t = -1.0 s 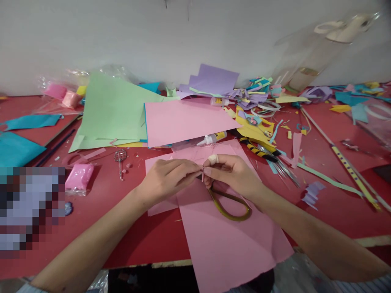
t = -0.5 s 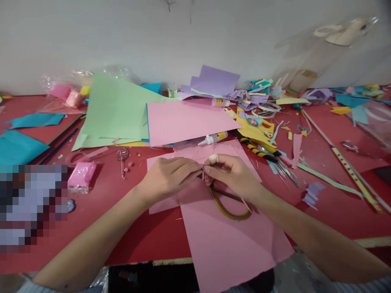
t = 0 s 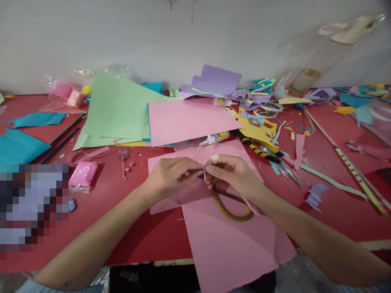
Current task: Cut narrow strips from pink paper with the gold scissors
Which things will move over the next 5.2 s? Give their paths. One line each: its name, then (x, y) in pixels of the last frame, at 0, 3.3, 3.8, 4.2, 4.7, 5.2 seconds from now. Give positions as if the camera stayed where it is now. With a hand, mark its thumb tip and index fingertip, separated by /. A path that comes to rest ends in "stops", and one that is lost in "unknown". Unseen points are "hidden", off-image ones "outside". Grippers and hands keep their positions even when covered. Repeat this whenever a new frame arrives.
left hand: (200, 172)/(202, 170) (200, 179)/(198, 177) (199, 177)/(197, 175) (200, 176)/(197, 175) (203, 177)/(203, 178) (205, 174)/(203, 175)

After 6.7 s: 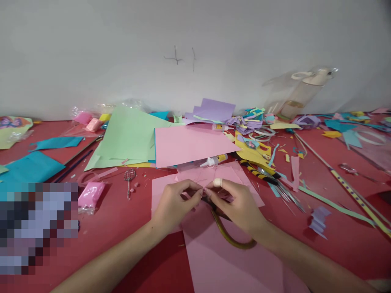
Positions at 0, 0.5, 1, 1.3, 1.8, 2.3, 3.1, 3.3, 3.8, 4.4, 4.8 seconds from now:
right hand: (208, 192)/(206, 194) (212, 193)/(214, 200) (210, 191)/(210, 196) (208, 191)/(212, 198) (208, 190)/(209, 196) (209, 194)/(205, 190) (212, 193)/(207, 191) (212, 194)/(208, 193) stops

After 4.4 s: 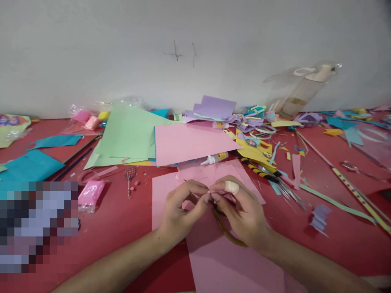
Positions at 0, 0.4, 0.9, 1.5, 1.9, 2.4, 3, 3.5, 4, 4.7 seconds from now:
left hand: (207, 195)/(209, 198) (206, 195)/(209, 197) (204, 191)/(206, 192) (202, 190)/(203, 192) (202, 189)/(204, 192) (203, 189)/(204, 193) (202, 188)/(204, 191) (202, 188)/(203, 191) (205, 190)/(206, 192) (206, 191)/(207, 193)
right hand: (215, 195)/(211, 193) (214, 192)/(210, 192) (214, 189)/(210, 190) (211, 187)/(210, 192) (210, 187)/(208, 192) (212, 187)/(209, 193) (210, 189)/(206, 191) (210, 190)/(205, 189) (213, 189)/(207, 187) (214, 190)/(210, 189)

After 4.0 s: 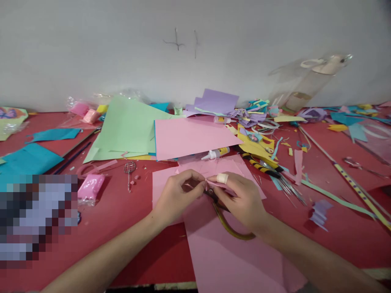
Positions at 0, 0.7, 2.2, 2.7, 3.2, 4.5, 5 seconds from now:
right hand: (214, 184)/(208, 181) (215, 184)/(211, 184) (216, 185)/(215, 194) (214, 186)/(210, 187) (216, 186)/(210, 189) (215, 184)/(220, 197) (214, 182)/(212, 186)

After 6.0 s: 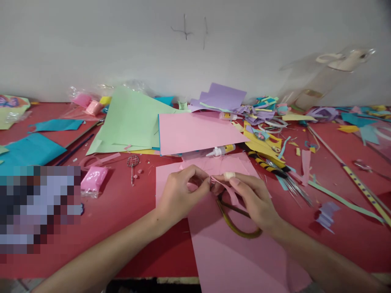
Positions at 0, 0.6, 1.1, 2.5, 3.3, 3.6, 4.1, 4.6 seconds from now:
narrow pink paper strip: (225, 186) (211, 210) (204, 203) (232, 234) (206, 168) (224, 167) (221, 176) (222, 180)
left hand: (209, 181)/(209, 184) (212, 186)/(215, 190) (211, 183)/(213, 184) (226, 206)/(231, 199) (211, 187)/(221, 184) (215, 187)/(223, 183) (220, 187)/(224, 183) (223, 189)/(227, 184)
right hand: (229, 178)/(214, 185) (218, 186)/(217, 187) (216, 182)/(216, 183) (226, 202)/(222, 200) (225, 179)/(227, 183) (226, 181)/(228, 183) (223, 182)/(225, 182) (223, 183)/(225, 178)

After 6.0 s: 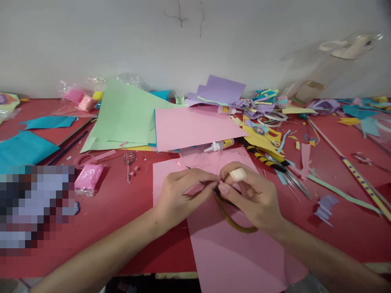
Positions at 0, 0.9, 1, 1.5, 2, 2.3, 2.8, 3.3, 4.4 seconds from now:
narrow pink paper strip: (220, 181) (219, 182) (219, 183) (221, 192) (226, 198) (225, 197) (222, 194) (221, 191) (216, 180)
left hand: (214, 183)/(221, 182) (212, 184)/(216, 183) (213, 184)/(216, 183) (220, 192)/(224, 187) (224, 199)/(227, 193) (217, 195)/(223, 193) (214, 188)/(215, 187) (211, 188)/(214, 186) (211, 180)/(213, 179)
right hand: (221, 186)/(225, 192) (222, 187)/(225, 192) (222, 186)/(225, 191) (224, 187)/(234, 194) (225, 194)/(234, 194) (225, 194)/(233, 194) (218, 185)/(224, 190) (217, 184)/(221, 187) (218, 178)/(220, 178)

